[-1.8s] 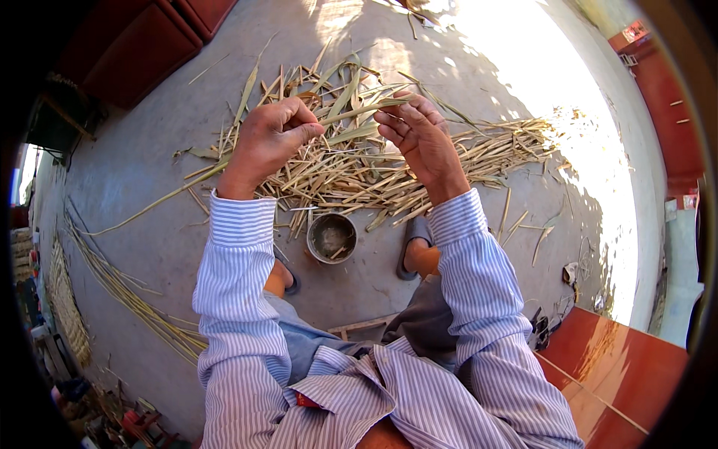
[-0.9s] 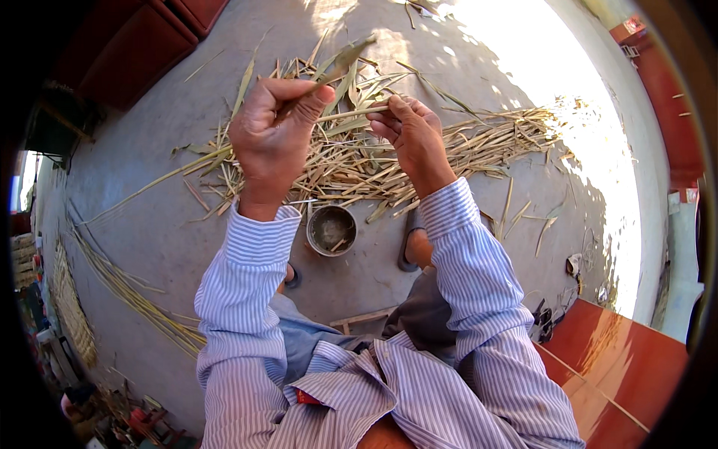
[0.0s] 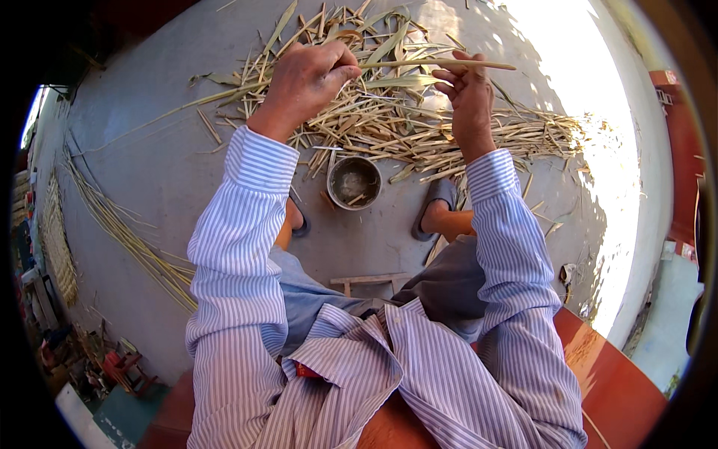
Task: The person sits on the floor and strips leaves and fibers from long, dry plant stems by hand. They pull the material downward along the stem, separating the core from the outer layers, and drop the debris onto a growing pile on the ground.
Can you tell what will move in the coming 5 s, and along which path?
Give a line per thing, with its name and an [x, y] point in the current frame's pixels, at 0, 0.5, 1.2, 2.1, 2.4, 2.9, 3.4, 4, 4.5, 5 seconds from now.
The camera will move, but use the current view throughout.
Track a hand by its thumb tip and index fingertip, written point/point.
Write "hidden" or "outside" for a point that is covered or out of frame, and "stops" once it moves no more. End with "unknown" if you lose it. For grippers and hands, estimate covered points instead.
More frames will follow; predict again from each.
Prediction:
long thin reed stem: [233, 92] [217, 131] [212, 109] [209, 115] [190, 156] [173, 137] [213, 119] [164, 129] [159, 220] hidden
left hand: [355, 72]/[347, 68] [348, 136]/[345, 130] [334, 88]/[326, 85] [313, 115]/[319, 105] [433, 233]/[427, 222] [295, 85]/[306, 74] [334, 79]/[351, 68] [331, 91]/[332, 83] [238, 235]/[236, 232] [200, 343]/[199, 335]
right hand: [468, 59]/[443, 61] [341, 184]/[340, 165] [414, 73]/[408, 56] [489, 91]/[499, 88] [442, 100]/[447, 81] [455, 78]/[444, 50] [504, 73]/[490, 67] [468, 132]/[470, 115] [561, 122]/[553, 98] [541, 106]/[530, 96]

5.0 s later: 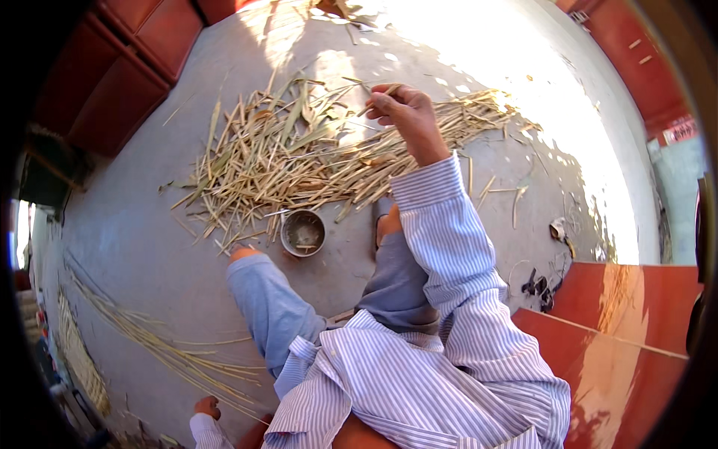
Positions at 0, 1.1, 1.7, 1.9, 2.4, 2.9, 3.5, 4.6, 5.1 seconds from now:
long dry leafy reed stem: hidden hidden [446, 76] [393, 58] [335, 112] [288, 115] [335, 83] [320, 82] [310, 97]
left hand: [215, 405]/[214, 399] [274, 210]/[275, 200] [258, 210]/[257, 197] [254, 175]/[243, 156] [232, 147]/[228, 142] [229, 150]/[217, 136] [267, 140]/[251, 138] [235, 148]/[228, 154] [234, 153]/[225, 154]
right hand: [379, 95]/[375, 93] [390, 113]/[395, 114] [440, 72]/[440, 74] [351, 63]/[348, 66] [292, 117]/[286, 124] [322, 97]/[318, 102] [303, 94]/[300, 100] [309, 114]/[318, 109] [327, 79]/[322, 86]

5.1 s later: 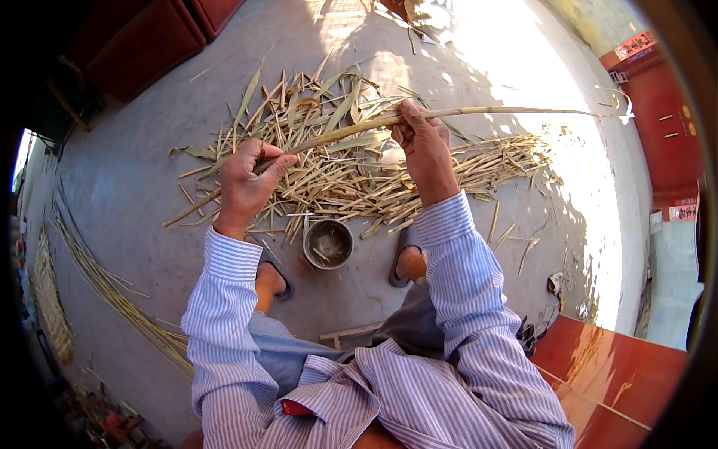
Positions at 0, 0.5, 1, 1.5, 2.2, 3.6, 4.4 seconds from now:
long dry leafy reed stem: [398, 118] [382, 110] [383, 115] [378, 118] [378, 117] [365, 121] [374, 119]
left hand: [290, 158]/[277, 156] [272, 146]/[265, 147] [310, 151]/[299, 147] [308, 141]/[295, 135] [313, 147]/[297, 144] [325, 147]/[310, 141] [288, 161]/[272, 161]
right hand: [418, 102]/[408, 106] [447, 95]/[433, 101] [414, 102]/[406, 101] [419, 102]/[410, 100] [421, 100]/[412, 106] [375, 112]/[367, 113] [439, 95]/[431, 99]

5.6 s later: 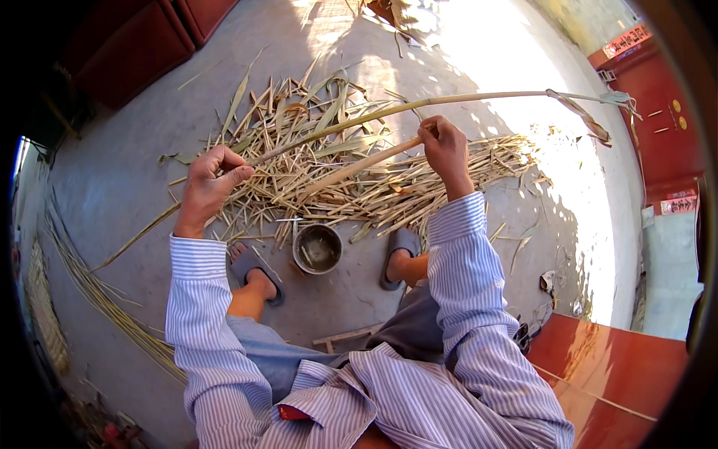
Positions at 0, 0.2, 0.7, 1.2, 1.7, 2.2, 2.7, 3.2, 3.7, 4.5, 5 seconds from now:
long dry leafy reed stem: [353, 122] [351, 125] [382, 118] [354, 128] [342, 150] [332, 141] [341, 123] [350, 121] [346, 131] [371, 136] [366, 134]
left hand: [252, 170]/[241, 168] [250, 174]/[241, 172] [243, 174]/[231, 166] [278, 169]/[269, 167] [266, 191]/[260, 193] [236, 172]/[230, 170] [228, 173]/[220, 171] [234, 167]/[226, 164] [319, 140]/[301, 146] [332, 149]/[317, 161] [292, 163]/[278, 165]
right hand: [416, 130]/[423, 123] [443, 101]/[434, 89] [449, 100]/[443, 109] [441, 100]/[437, 91] [436, 108]/[439, 78] [424, 128]/[429, 121] [446, 108]/[437, 88] [451, 96]/[440, 100] [400, 111]/[391, 111] [425, 116]/[417, 111] [482, 108]/[477, 100]

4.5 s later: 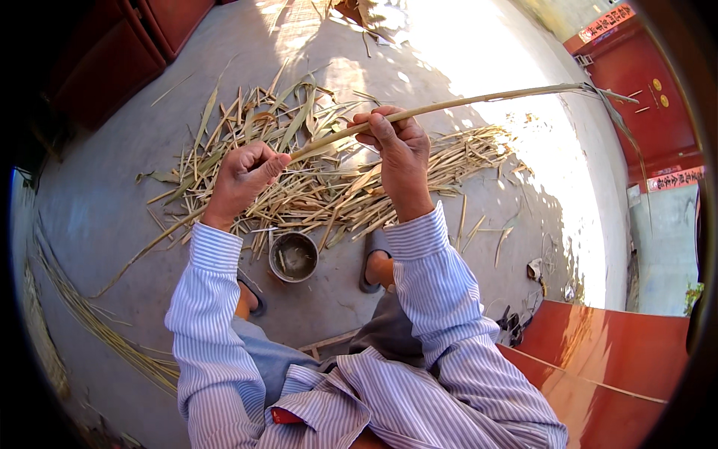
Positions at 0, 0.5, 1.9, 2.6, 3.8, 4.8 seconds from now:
long dry leafy reed stem: [325, 141] [321, 140] [280, 146] [204, 176] [285, 151] [276, 165]
left hand: [288, 158]/[276, 171] [252, 175]/[240, 178] [195, 198]/[184, 192] [297, 149]/[283, 144] [303, 118]/[297, 113] [202, 109]/[197, 113]
right hand: [379, 116]/[372, 111] [442, 101]/[438, 94] [406, 99]/[396, 98] [480, 131]/[466, 106] [349, 139]/[353, 131] [401, 126]/[397, 127]

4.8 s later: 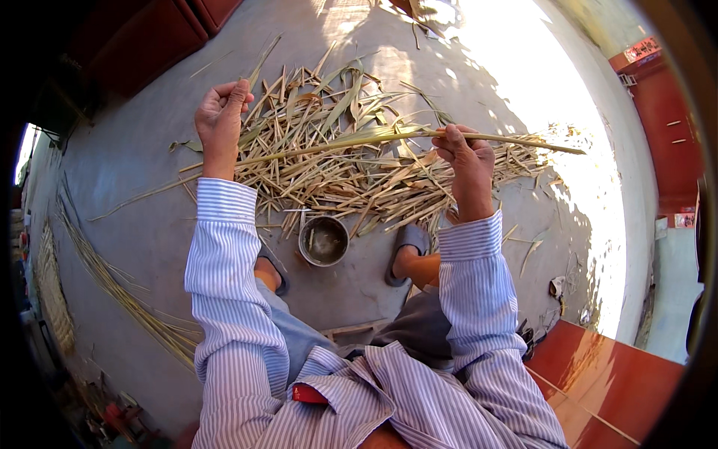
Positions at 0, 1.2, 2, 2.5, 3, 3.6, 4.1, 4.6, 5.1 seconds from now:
long dry leafy reed stem: [320, 148] [309, 138] [343, 124] [348, 123] [344, 113] [347, 147] [317, 151] [287, 141] [294, 150]
left hand: [246, 84]/[240, 88] [320, 149]/[311, 139] [345, 130]/[336, 128] [353, 129]/[340, 127] [340, 117]/[330, 107] [346, 147]/[333, 153] [310, 150]/[297, 153] [281, 145]/[269, 143] [328, 153]/[317, 145]
right hand: [452, 125]/[447, 125] [457, 108]/[453, 118] [448, 114]/[438, 108] [457, 108]/[446, 113] [470, 109]/[457, 116] [457, 140]/[449, 130] [475, 152]/[467, 139] [469, 154]/[464, 138] [480, 131]/[471, 126]

